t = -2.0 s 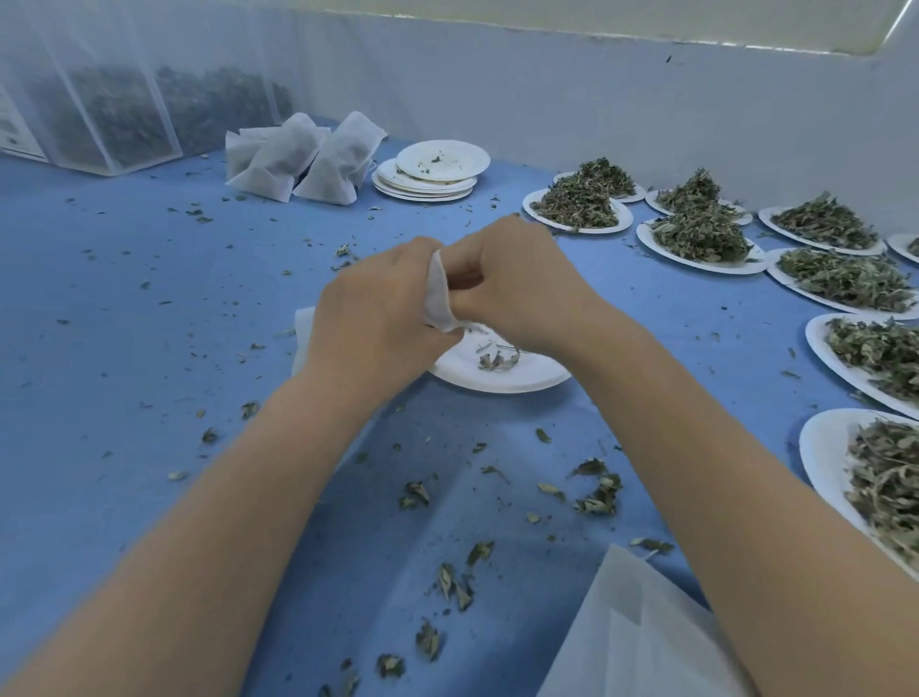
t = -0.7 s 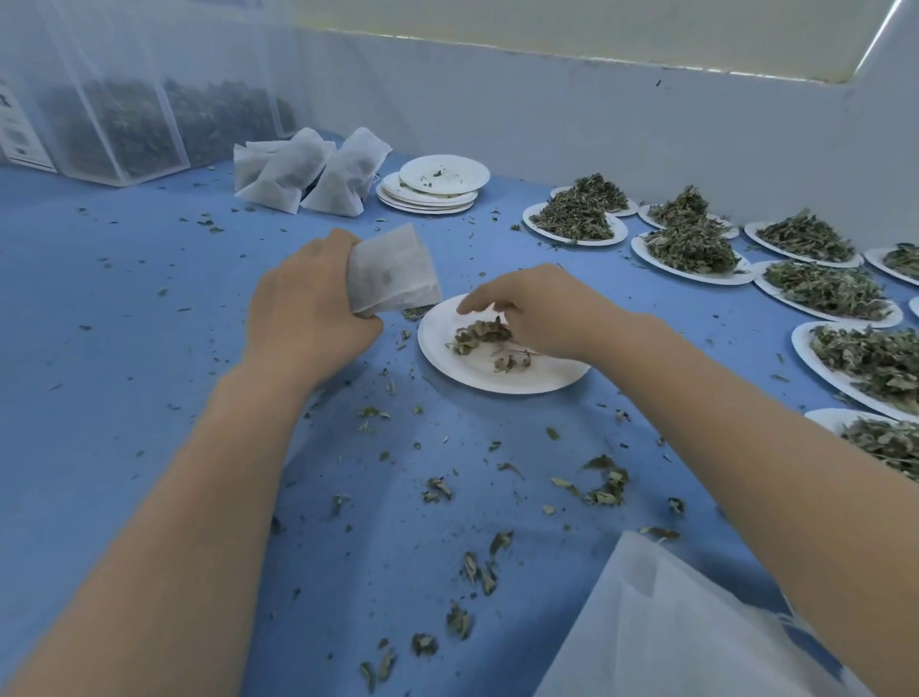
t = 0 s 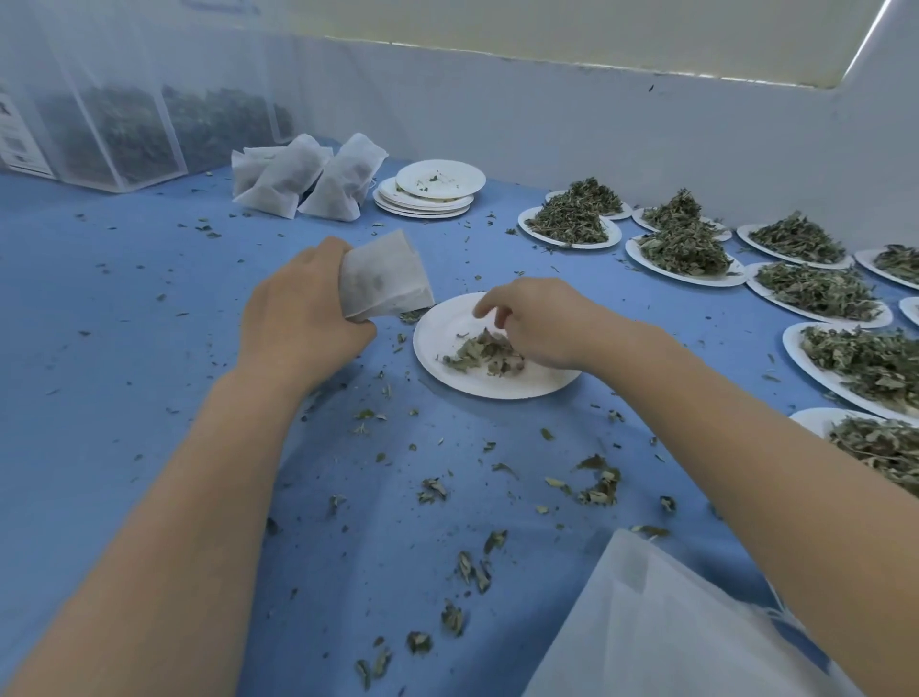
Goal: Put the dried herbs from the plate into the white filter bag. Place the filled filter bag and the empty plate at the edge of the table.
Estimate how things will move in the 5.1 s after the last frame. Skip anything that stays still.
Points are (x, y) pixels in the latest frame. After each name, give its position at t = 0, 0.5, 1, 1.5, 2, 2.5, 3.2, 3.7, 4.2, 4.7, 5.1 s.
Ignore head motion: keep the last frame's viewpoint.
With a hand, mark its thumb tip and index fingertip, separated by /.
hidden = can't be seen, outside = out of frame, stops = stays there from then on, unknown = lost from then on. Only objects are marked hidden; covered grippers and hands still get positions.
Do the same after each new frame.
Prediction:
white filter bag: (378, 277) (379, 279) (399, 293) (427, 309) (420, 293) (416, 296) (413, 287) (403, 286) (327, 154) (363, 173) (350, 160)
white paper plate: (498, 345) (498, 345) (498, 345) (498, 345) (498, 345) (498, 345) (498, 345) (491, 339) (466, 166) (440, 166) (437, 174)
left hand: (360, 320)/(347, 266) (362, 321)/(348, 267) (383, 330)/(375, 278) (410, 343)/(414, 289) (421, 336)/(416, 276) (407, 336)/(398, 276) (410, 330)/(397, 274) (411, 329)/(384, 282) (361, 194)/(308, 171) (375, 193)/(342, 178) (363, 186)/(323, 158)
right hand: (513, 314)/(469, 312) (475, 368)/(463, 346) (483, 360)/(475, 363) (473, 294)/(461, 292) (459, 279)/(431, 263) (514, 368)/(502, 367) (483, 364)/(525, 283) (460, 406)/(543, 287) (416, 227)/(538, 147) (405, 191)/(488, 154) (415, 189)/(460, 152)

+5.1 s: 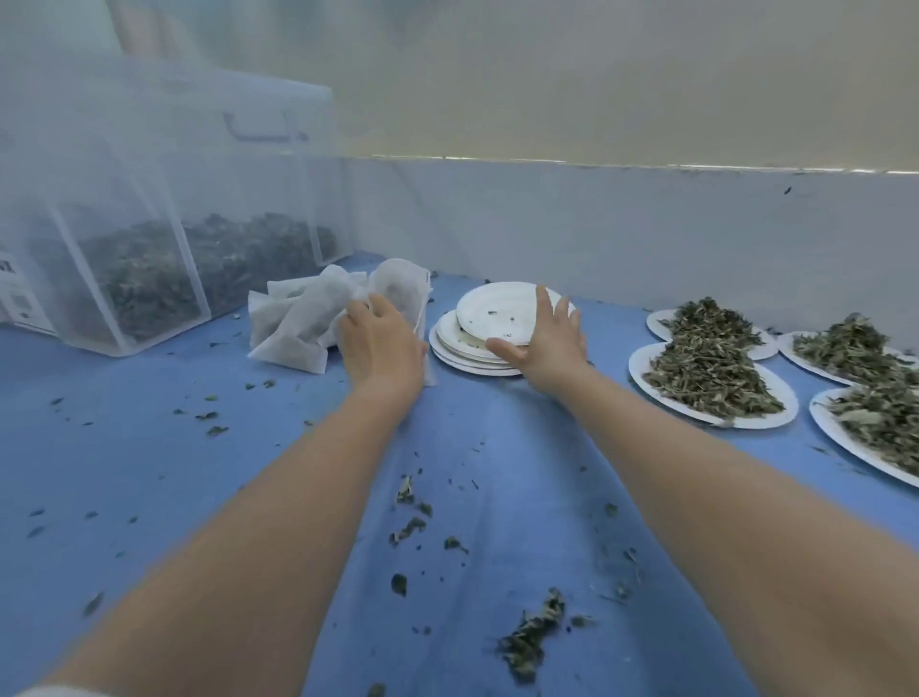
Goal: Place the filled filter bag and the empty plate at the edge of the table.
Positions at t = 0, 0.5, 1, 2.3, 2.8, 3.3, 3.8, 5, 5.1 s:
white filter bag: (402, 305) (398, 324) stops
white paper plate of dried herbs: (712, 385) (712, 385) (709, 383) outside outside stops
left hand: (419, 336)/(368, 305) (613, 382)/(593, 355) (648, 387)/(632, 377) outside unknown
right hand: (486, 336)/(542, 284) (628, 373)/(665, 315) (699, 432)/(775, 348) outside/(894, 634) unknown

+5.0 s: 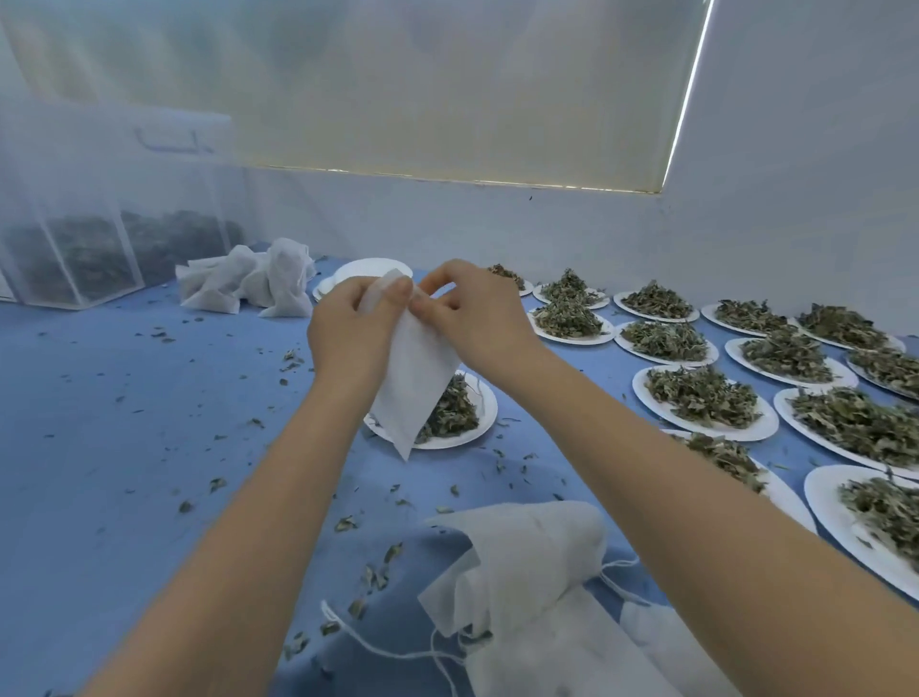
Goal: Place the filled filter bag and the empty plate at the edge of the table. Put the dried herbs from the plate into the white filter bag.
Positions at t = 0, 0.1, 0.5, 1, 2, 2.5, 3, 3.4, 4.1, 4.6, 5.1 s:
white filter bag: (409, 362) (408, 363) (411, 346) (419, 350) (432, 331) (424, 329) (404, 359) (351, 384) (358, 388) (369, 380) (382, 380)
left hand: (400, 272)/(403, 293) (388, 266)/(402, 294) (390, 247)/(400, 257) (418, 246)/(430, 257) (459, 256)/(464, 262) (497, 392)/(500, 260) (431, 362)/(443, 314) (350, 395)/(359, 342) (355, 401)/(363, 346) (375, 394)/(371, 342) (388, 390)/(374, 330)
right hand: (408, 291)/(415, 291) (412, 292)/(421, 295) (413, 280)/(414, 294) (415, 294)/(425, 306) (430, 308)/(399, 301) (469, 294)/(428, 294) (458, 289)/(440, 334) (429, 375)/(437, 351) (424, 353)/(415, 338) (418, 350)/(407, 337) (397, 380)/(381, 347)

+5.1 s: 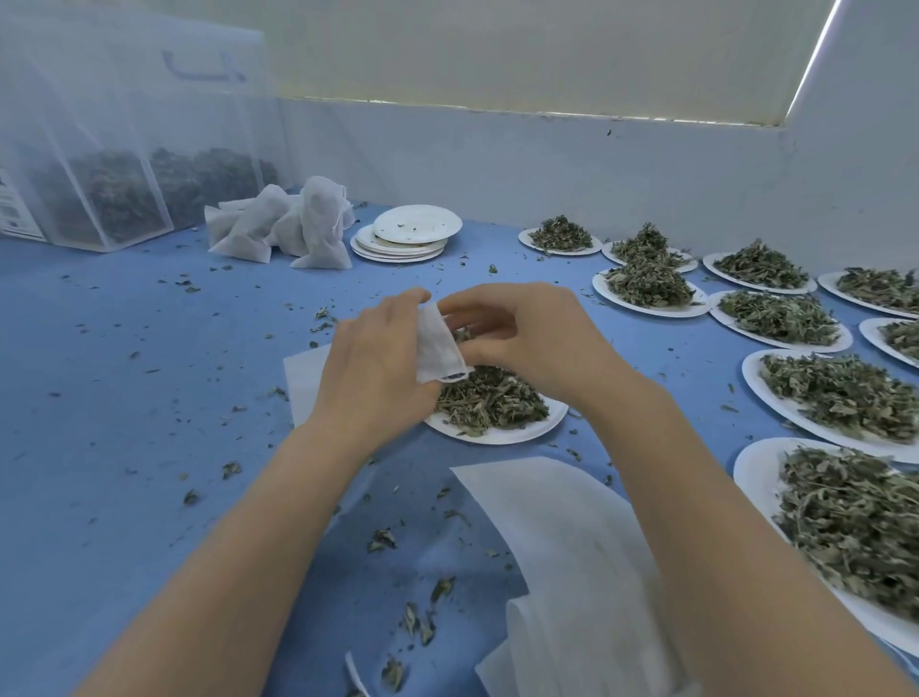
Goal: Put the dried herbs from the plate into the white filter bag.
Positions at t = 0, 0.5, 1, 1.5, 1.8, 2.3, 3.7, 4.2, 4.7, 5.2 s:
white filter bag: (428, 349) (429, 348) (410, 348) (409, 353) (414, 353) (431, 356) (404, 353) (428, 359) (433, 356) (427, 349)
left hand: (436, 364)/(421, 288) (457, 361)/(431, 295) (429, 366)/(414, 306) (423, 368)/(408, 310) (427, 369)/(417, 310) (442, 378)/(429, 320) (416, 372)/(399, 313) (440, 377)/(424, 323) (446, 372)/(433, 314) (447, 362)/(434, 308)
right hand: (450, 354)/(432, 311) (444, 346)/(428, 301) (465, 357)/(474, 315) (473, 329)/(475, 327) (466, 319)/(459, 303) (438, 354)/(431, 355) (480, 335)/(473, 322) (446, 347)/(440, 346) (444, 345)/(430, 303) (454, 329)/(449, 295)

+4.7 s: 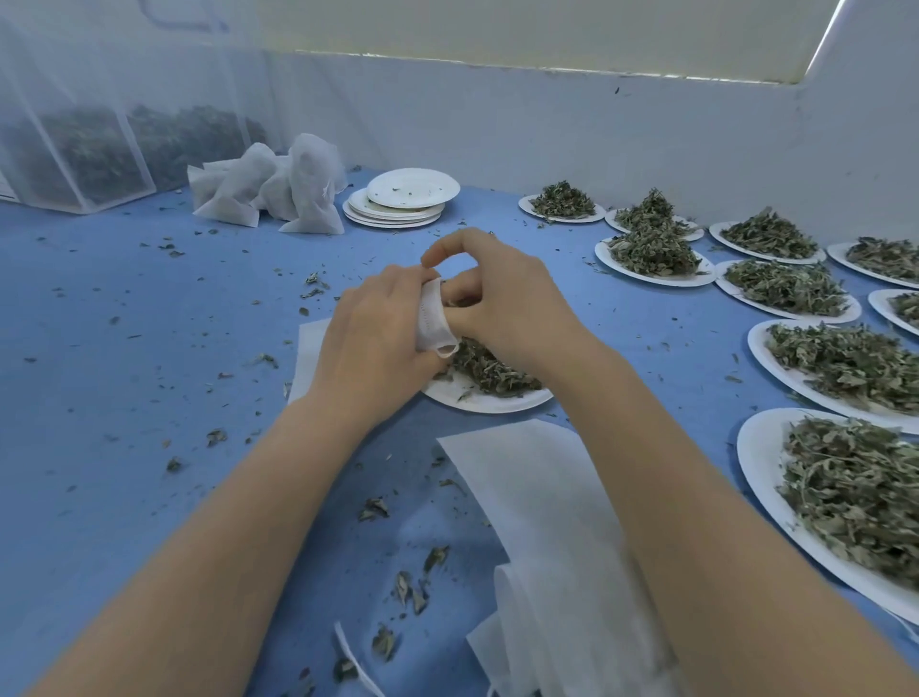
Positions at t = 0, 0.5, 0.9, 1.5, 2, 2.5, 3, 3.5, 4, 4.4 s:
white filter bag: (428, 322) (421, 314) (419, 315) (426, 309) (410, 312) (399, 309) (399, 312) (409, 321) (414, 314) (408, 312)
left hand: (442, 339)/(429, 278) (443, 329)/(429, 271) (436, 336)/(420, 270) (443, 343)/(423, 256) (394, 330)/(391, 280) (379, 329)/(375, 279) (382, 332)/(378, 286) (389, 342)/(387, 294) (423, 339)/(405, 286) (403, 339)/(386, 284)
right hand: (440, 309)/(424, 264) (450, 293)/(445, 257) (460, 297)/(441, 280) (427, 321)/(409, 305) (445, 376)/(465, 356) (457, 365)/(457, 350) (498, 365)/(486, 360) (477, 313)/(461, 301) (433, 309)/(412, 288) (489, 313)/(481, 294)

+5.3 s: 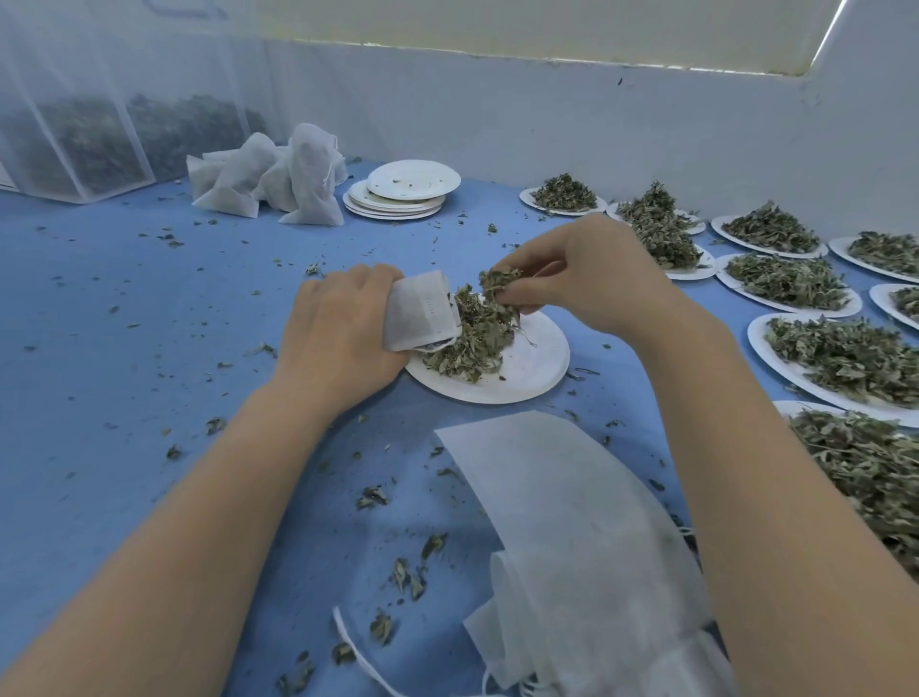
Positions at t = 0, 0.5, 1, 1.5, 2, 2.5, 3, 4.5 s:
left hand: (406, 334)/(394, 281) (428, 340)/(415, 282) (426, 321)/(419, 274) (396, 324)/(390, 266) (383, 326)/(381, 279) (394, 332)/(387, 288) (398, 333)/(391, 287) (417, 322)/(389, 267)
right hand: (498, 297)/(490, 280) (444, 308)/(414, 299) (435, 316)/(432, 336) (436, 298)/(423, 269) (484, 334)/(466, 323) (512, 325)/(498, 328) (483, 282)/(466, 279) (453, 282)/(437, 265)

